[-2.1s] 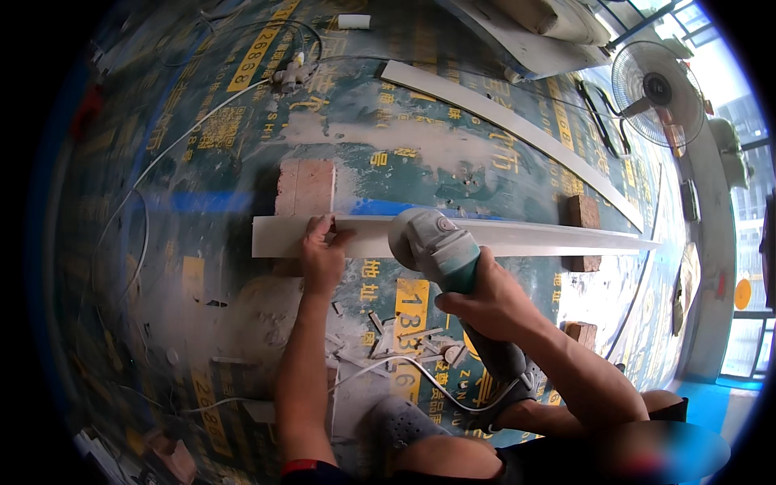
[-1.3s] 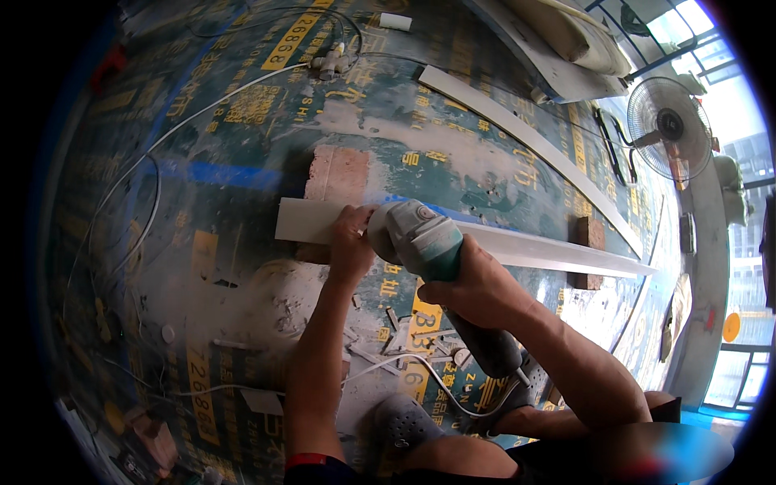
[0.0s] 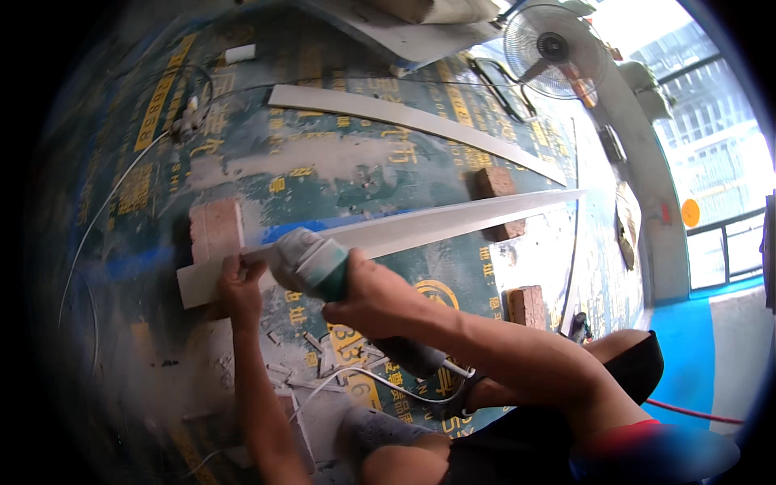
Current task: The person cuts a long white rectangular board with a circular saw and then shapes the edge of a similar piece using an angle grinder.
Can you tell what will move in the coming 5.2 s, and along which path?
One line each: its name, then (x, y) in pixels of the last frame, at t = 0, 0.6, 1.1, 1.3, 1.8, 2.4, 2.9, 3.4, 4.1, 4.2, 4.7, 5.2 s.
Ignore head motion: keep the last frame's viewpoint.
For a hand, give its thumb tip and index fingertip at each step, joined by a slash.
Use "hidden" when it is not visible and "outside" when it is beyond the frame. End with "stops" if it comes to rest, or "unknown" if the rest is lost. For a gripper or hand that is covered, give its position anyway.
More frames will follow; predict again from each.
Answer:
green and grey angle grinder: (339, 285) (432, 269) (462, 256) (470, 253) (429, 269) (498, 246) (550, 222) (572, 249) (532, 292) (530, 293) (525, 293) (519, 276)
long white tile strip: (418, 226) (442, 221) (399, 234) (405, 233) (431, 224) (423, 228) (431, 227) (427, 242) (433, 235) (435, 233) (467, 220) (466, 217)
left hand: (262, 265)/(253, 260) (256, 267)/(251, 255) (252, 268)/(246, 256) (250, 268)/(244, 256) (248, 268)/(242, 255) (243, 270)/(236, 258) (252, 269)/(246, 252) (255, 311)/(249, 288) (263, 325)/(227, 274) (287, 319)/(257, 262) (339, 280)/(342, 237) (335, 259)/(340, 235)
right hand: (336, 308)/(360, 276) (415, 286)/(440, 259) (446, 274)/(468, 249) (453, 271)/(473, 249) (421, 288)/(442, 263) (483, 257)/(491, 239) (534, 214)/(539, 214) (565, 257)/(559, 241) (527, 300)/(521, 280) (525, 300)/(518, 281) (518, 300)/(514, 280) (512, 287)/(512, 264)

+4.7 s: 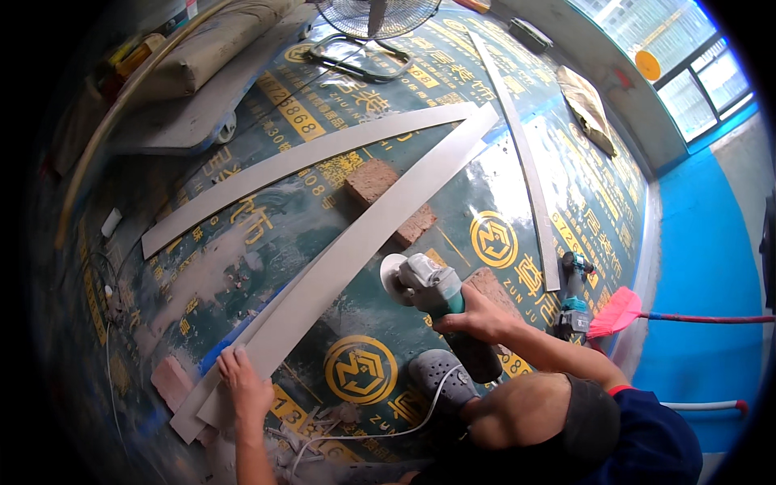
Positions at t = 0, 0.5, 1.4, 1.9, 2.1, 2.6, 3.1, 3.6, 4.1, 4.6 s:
green and grey angle grinder: (450, 306) (421, 302) (400, 287) (450, 237) (424, 264) (443, 253) (485, 248) (437, 288) (394, 288) (446, 239)
long white tile strip: (358, 246) (352, 246) (369, 238) (372, 244) (365, 242) (366, 243) (367, 237) (345, 262) (350, 254) (345, 266)
left hand: (264, 379)/(241, 348) (252, 364)/(237, 348) (246, 359)/(238, 354) (245, 361)/(236, 356) (243, 362)/(234, 356) (245, 362)/(235, 357) (295, 313)/(288, 304) (245, 369)/(237, 365) stops
right hand: (438, 325)/(434, 293) (411, 326)/(412, 286) (396, 309)/(410, 278) (437, 258)/(457, 234) (418, 287)/(433, 257) (431, 273)/(448, 244) (471, 264)/(479, 236) (431, 309)/(445, 276) (397, 311)/(405, 279) (435, 261)/(454, 237)

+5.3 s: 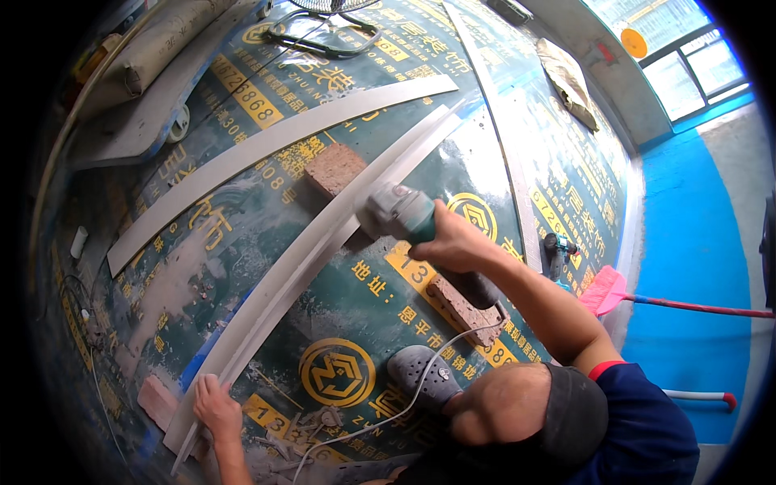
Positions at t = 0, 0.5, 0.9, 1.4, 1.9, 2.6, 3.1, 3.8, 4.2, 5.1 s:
green and grey angle grinder: (424, 227) (445, 257) (403, 291) (370, 280) (437, 202) (428, 221) (460, 227) (397, 263) (437, 206) (441, 200)
long white tile strip: (314, 259) (310, 255) (299, 269) (293, 276) (306, 268) (305, 266) (303, 259) (290, 278) (297, 275) (296, 273)
left hand: (223, 385)/(214, 383) (255, 331)/(247, 328) (224, 379)/(217, 375) (233, 367)/(222, 368) (232, 369)/(223, 371) (232, 370)/(221, 370) (253, 338)/(244, 334) (228, 373)/(220, 372) stops
right hand: (414, 249)/(432, 218) (435, 276)/(449, 242) (399, 315)/(409, 279) (372, 304)/(382, 267) (425, 224)/(443, 199) (419, 244)/(433, 213) (448, 247)/(460, 214) (398, 286)/(407, 252) (427, 228)/(443, 200) (433, 224)/(447, 196)

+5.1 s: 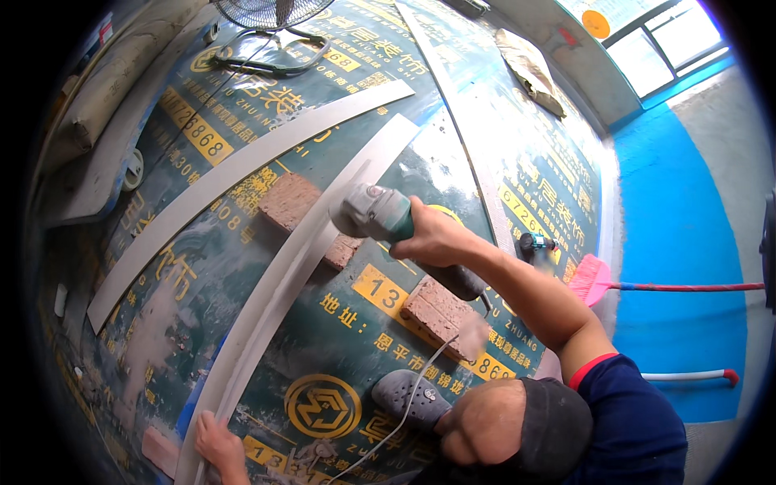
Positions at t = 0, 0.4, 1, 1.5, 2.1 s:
green and grey angle grinder: (404, 223) (423, 194) (383, 253) (447, 202) (436, 260)
left hand: (220, 420)/(213, 423) (219, 422)/(211, 423) (219, 422)/(211, 424) (214, 416)/(198, 408) (235, 416)/(196, 383)
right hand: (397, 250)/(410, 217) (408, 216)/(419, 189) (382, 279)/(391, 243) (430, 210)/(433, 200) (421, 278)/(416, 252)

